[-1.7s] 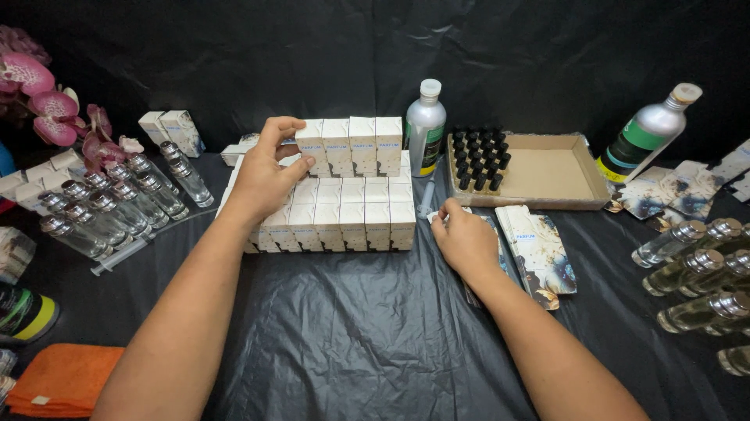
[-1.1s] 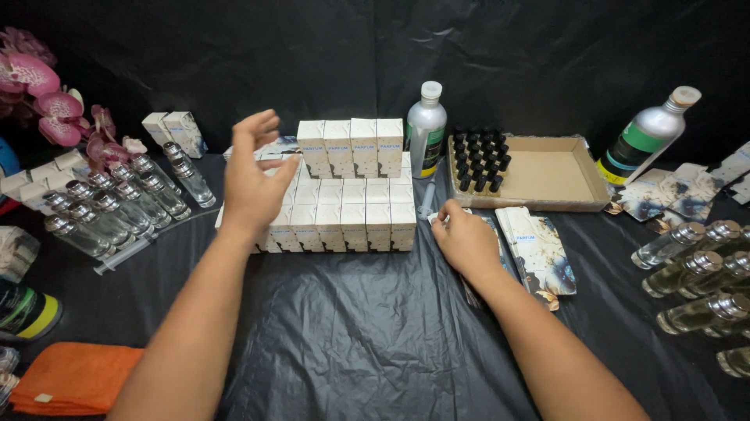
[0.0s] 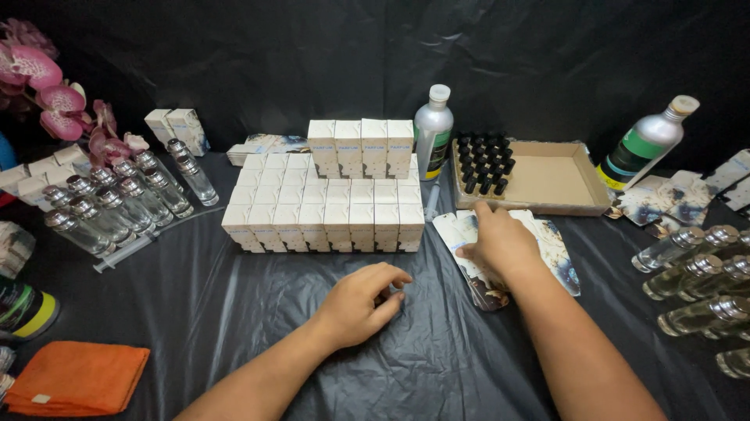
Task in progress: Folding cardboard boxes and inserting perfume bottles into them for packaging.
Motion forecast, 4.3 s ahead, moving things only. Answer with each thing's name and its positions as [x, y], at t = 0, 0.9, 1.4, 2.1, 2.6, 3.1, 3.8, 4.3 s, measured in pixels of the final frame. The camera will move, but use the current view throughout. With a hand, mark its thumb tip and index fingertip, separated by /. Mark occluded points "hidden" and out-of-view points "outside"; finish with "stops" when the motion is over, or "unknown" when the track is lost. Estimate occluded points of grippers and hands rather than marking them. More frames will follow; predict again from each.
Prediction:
marble-patterned perfume carton: [471, 255] [453, 235] [396, 256] [386, 273] [407, 265] [382, 240] [388, 244] [390, 244]
left hand: [398, 297]/[407, 284] [403, 287]/[409, 269] [369, 254]/[376, 233] [369, 262]/[385, 242] [400, 299]/[411, 282] [386, 262]/[386, 258] [387, 264]/[390, 260] [389, 267]/[391, 261]
right hand: [459, 254]/[478, 216] [463, 227]/[463, 191] [412, 260]/[411, 247] [385, 240]/[382, 228] [395, 229]/[409, 216] [372, 255]/[373, 242] [384, 253]/[379, 241] [385, 250]/[381, 241]

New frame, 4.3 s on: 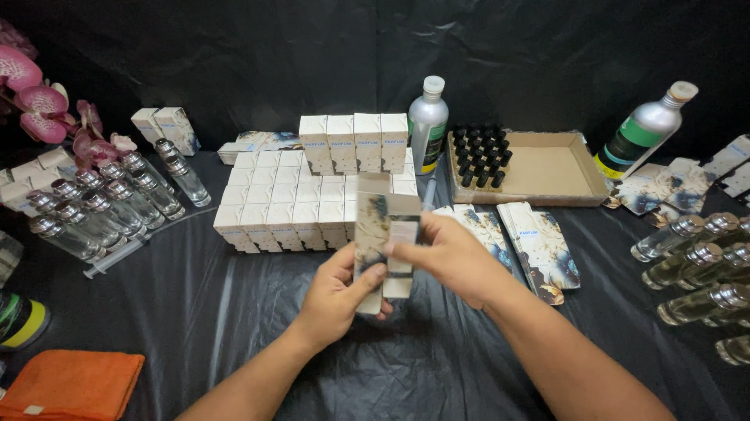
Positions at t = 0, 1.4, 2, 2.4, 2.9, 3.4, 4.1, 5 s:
marble-patterned perfume carton: [386, 242] [387, 244] [390, 243] [393, 246] [385, 243] [375, 259] [387, 244] [392, 231]
right hand: [381, 249]/[376, 239] [385, 259]/[375, 255] [389, 239]/[383, 226] [403, 216]/[409, 223] [377, 244]/[376, 231] [375, 253]/[364, 244] [389, 231]/[379, 223] [377, 231]/[397, 200]

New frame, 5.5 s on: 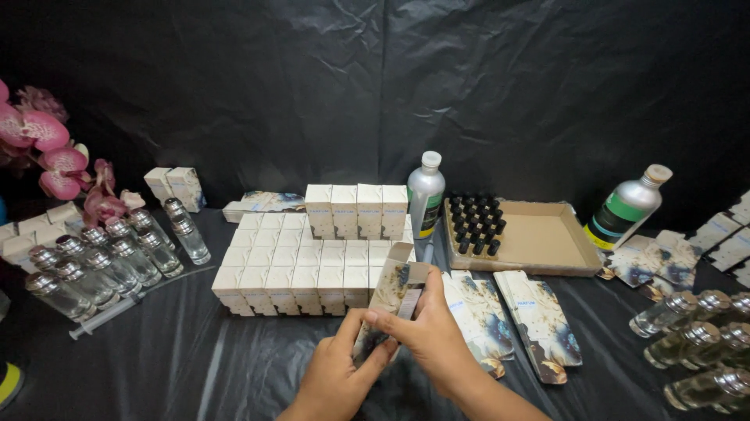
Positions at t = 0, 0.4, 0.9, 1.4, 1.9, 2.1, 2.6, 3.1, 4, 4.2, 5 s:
marble-patterned perfume carton: [393, 302] [398, 307] [394, 298] [397, 324] [390, 339] [392, 322] [389, 297] [377, 299] [398, 353] [404, 362] [403, 361]
left hand: [391, 341]/[385, 327] [405, 361]/[383, 314] [384, 336]/[361, 301] [363, 328]/[376, 320] [363, 324]/[371, 315] [359, 311]/[351, 291] [376, 335]/[359, 290] [381, 338]/[357, 294] [393, 369]/[390, 316] [400, 374]/[397, 321] [399, 374]/[395, 321]
right hand: [370, 309]/[397, 274] [371, 313]/[401, 272] [380, 322]/[391, 255] [401, 339]/[384, 291] [382, 359]/[367, 317] [381, 319]/[369, 288] [376, 324]/[399, 247] [367, 342]/[391, 267] [391, 309]/[390, 256] [402, 286]/[384, 289] [397, 295]/[388, 288]

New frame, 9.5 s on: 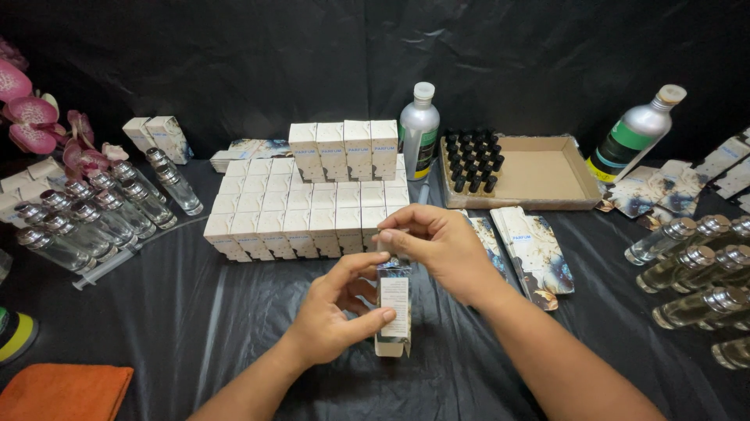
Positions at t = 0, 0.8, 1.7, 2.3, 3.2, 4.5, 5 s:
marble-patterned perfume carton: [394, 302] [395, 303] [387, 300] [384, 297] [375, 282] [377, 267] [385, 288]
left hand: [390, 314]/[385, 260] [390, 316]/[387, 261] [384, 311]/[381, 256] [382, 305]/[378, 255] [369, 289]/[354, 233] [383, 302]/[360, 226] [388, 305]/[383, 253]
right hand: [382, 238]/[379, 232] [378, 239]/[380, 235] [391, 234]/[374, 227] [391, 249]/[368, 241] [383, 270]/[360, 226] [372, 258]/[368, 250] [386, 232]/[372, 222]

